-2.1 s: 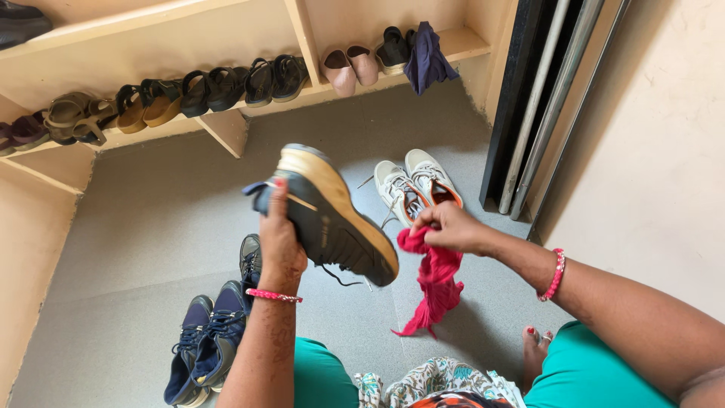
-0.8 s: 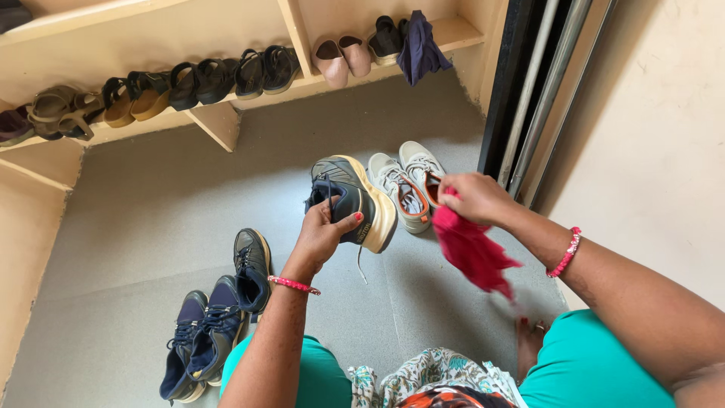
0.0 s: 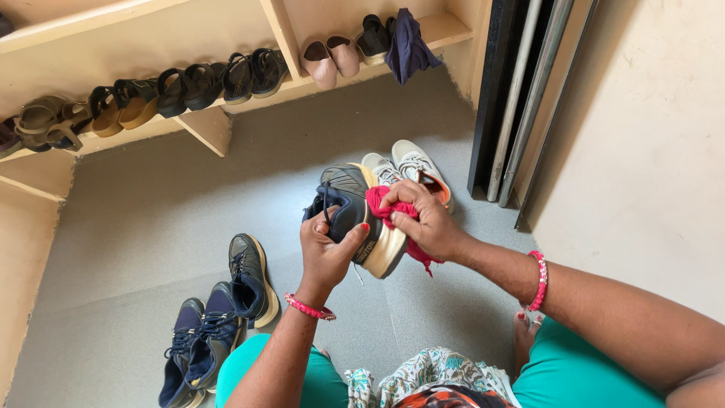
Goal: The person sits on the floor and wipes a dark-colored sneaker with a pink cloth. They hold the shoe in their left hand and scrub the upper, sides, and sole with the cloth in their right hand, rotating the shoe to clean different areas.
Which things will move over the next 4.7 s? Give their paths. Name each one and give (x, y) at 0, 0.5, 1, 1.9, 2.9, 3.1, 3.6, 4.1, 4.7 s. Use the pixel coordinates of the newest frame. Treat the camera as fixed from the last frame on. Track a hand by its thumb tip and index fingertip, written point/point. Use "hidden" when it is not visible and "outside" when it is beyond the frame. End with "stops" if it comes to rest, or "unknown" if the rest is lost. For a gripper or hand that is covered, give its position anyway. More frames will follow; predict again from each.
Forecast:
dark gray sneaker with cream sole: (357, 215) (361, 213) (358, 226) (355, 235) (349, 236) (347, 235) (358, 237) (348, 235) (359, 229)
pink cloth: (394, 215) (387, 229) (404, 229) (403, 234) (378, 234) (381, 234) (403, 235) (377, 231) (403, 249)
left hand: (364, 225)/(363, 220) (355, 218)/(353, 221) (346, 211)/(346, 215) (339, 204)/(340, 210) (343, 206)/(345, 215) (342, 209)/(344, 216) (339, 207)/(339, 212) (337, 205)/(340, 211) (342, 214)/(345, 215)
right hand: (394, 217)/(384, 209) (403, 261)/(388, 249) (410, 227)/(399, 214) (407, 231)/(392, 220) (389, 263)/(373, 252) (376, 285)/(358, 278) (410, 228)/(388, 210) (384, 271)/(367, 263) (413, 229)/(387, 219)

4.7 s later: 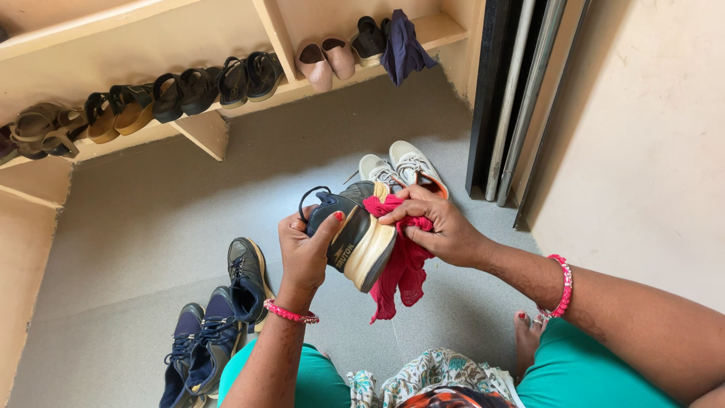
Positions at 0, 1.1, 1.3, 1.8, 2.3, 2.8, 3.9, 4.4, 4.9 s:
dark gray sneaker with cream sole: (355, 232) (347, 228) (345, 234) (360, 226) (336, 233) (341, 234) (338, 249) (347, 246) (404, 236)
pink cloth: (400, 252) (376, 246) (369, 242) (404, 234) (390, 231) (413, 189) (425, 217) (434, 211) (465, 168)
left hand: (337, 218)/(341, 219) (343, 209)/(348, 215) (343, 213)/(346, 216) (351, 234)/(347, 236) (296, 238)/(296, 243) (313, 242)/(310, 235) (276, 242)/(282, 242) (281, 261)/(282, 250) (377, 255)/(385, 241)
right hand: (410, 232)/(383, 222) (366, 303)/(347, 290) (384, 265)/(359, 257) (400, 280)/(380, 271) (401, 229)/(377, 212) (391, 247)/(368, 229) (422, 192)/(405, 175) (447, 183)/(422, 180) (468, 153)/(442, 154)

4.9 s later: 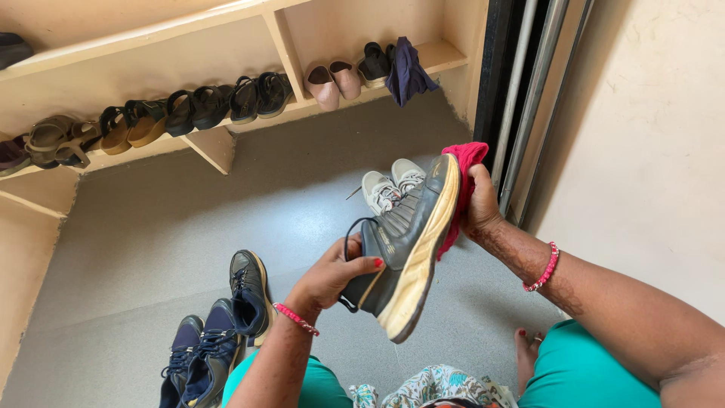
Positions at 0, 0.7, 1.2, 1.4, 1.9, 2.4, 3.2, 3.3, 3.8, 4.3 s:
dark gray sneaker with cream sole: (406, 244) (399, 216) (388, 231) (382, 227) (381, 226) (374, 211) (377, 223) (377, 226) (388, 227) (382, 225)
pink cloth: (463, 181) (440, 173) (392, 191) (396, 195) (395, 199) (380, 227) (423, 241) (406, 209) (429, 220) (406, 191)
left hand: (381, 261)/(388, 249) (396, 242)/(395, 229) (373, 230)/(380, 231) (372, 228)/(379, 235) (367, 226)/(376, 228) (345, 220)/(367, 233) (354, 219)/(369, 239) (359, 221)/(370, 241) (379, 225)/(371, 246) (379, 225)/(371, 241)
right hand: (467, 167)/(442, 168) (446, 174)/(446, 152) (397, 214)/(383, 190) (401, 212)/(387, 190) (397, 211)/(386, 193) (387, 245)/(376, 229) (403, 211)/(394, 195) (402, 216)/(394, 199) (420, 185)/(412, 170) (406, 210)/(400, 193)

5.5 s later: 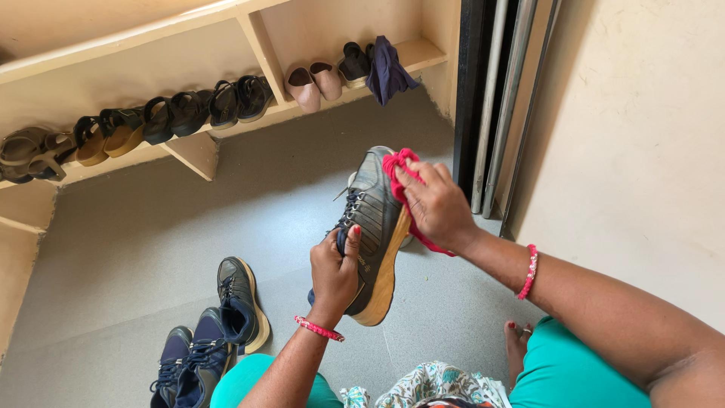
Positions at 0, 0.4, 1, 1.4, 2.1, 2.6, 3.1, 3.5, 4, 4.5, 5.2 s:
dark gray sneaker with cream sole: (372, 235) (364, 228) (356, 231) (369, 237) (367, 234) (356, 228) (367, 232) (366, 230) (354, 227) (367, 231) (372, 235)
pink cloth: (402, 181) (402, 226) (389, 213) (413, 217) (411, 233) (390, 222) (400, 200) (407, 234) (387, 220) (404, 204) (413, 209)
left hand: (357, 230)/(357, 251) (352, 226)/(352, 248) (341, 223)/(346, 242) (356, 230)/(356, 251) (353, 227)/(353, 250) (340, 222)/(347, 236) (351, 227)/(355, 246) (350, 225)/(355, 243) (337, 224)/(347, 235) (349, 227)/(357, 241) (356, 230)/(360, 248)
right hand: (402, 192)/(396, 170) (392, 201)/(387, 179) (388, 219)/(384, 198) (408, 182)/(397, 163) (403, 185)/(395, 173) (390, 227)/(385, 205) (400, 198)/(393, 184) (398, 192)/(389, 175) (385, 226)/(379, 203) (402, 196)/(394, 174) (410, 185)/(400, 164)

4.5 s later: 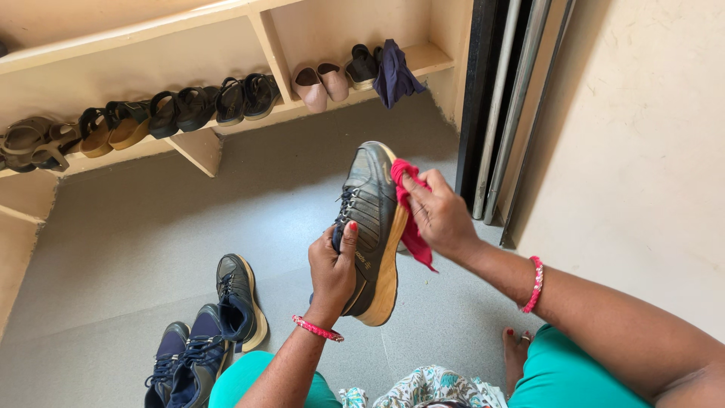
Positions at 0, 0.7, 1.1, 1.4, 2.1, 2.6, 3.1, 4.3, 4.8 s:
dark gray sneaker with cream sole: (370, 232) (375, 236) (357, 225) (369, 231) (372, 235) (356, 224) (359, 230) (374, 242) (389, 267)
pink cloth: (408, 206) (417, 211) (397, 238) (409, 214) (414, 225) (397, 247) (390, 220) (409, 227) (457, 225)
left hand: (353, 227)/(360, 242) (360, 230)/(363, 248) (340, 222)/(349, 234) (353, 226)/(359, 240) (357, 229)/(361, 245) (336, 221)/(347, 236) (342, 224)/(352, 236) (357, 234)/(365, 249) (384, 264)/(369, 280)
right hand: (406, 198)/(399, 177) (415, 188)/(405, 167) (389, 218)/(383, 194) (406, 198)/(398, 176) (412, 192)/(403, 171) (390, 217)/(382, 193) (387, 236)/(386, 204) (407, 196)/(402, 167) (436, 187)/(417, 179)

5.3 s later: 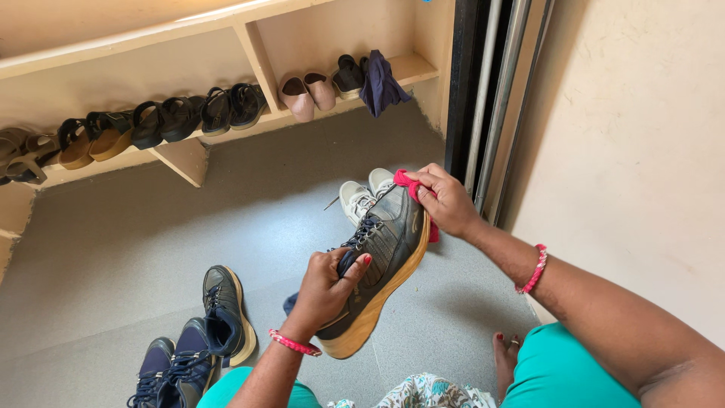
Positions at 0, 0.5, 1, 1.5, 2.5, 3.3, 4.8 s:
dark gray sneaker with cream sole: (374, 263) (368, 260) (353, 247) (334, 235) (308, 226) (288, 232) (355, 235)
pink cloth: (416, 197) (413, 226) (382, 228) (362, 257) (380, 305) (387, 294) (354, 266)
left hand: (370, 259)/(362, 279) (359, 242)/(355, 261) (338, 231)/(342, 251) (317, 223)/(326, 240) (267, 220)/(283, 220) (268, 220)/(275, 218) (289, 238)/(355, 231)
right hand: (417, 189)/(405, 175) (407, 193)/(402, 171) (379, 237)/(381, 200) (369, 275)/(362, 247) (371, 330)/(352, 307) (389, 253)/(367, 262) (361, 281)/(358, 270)

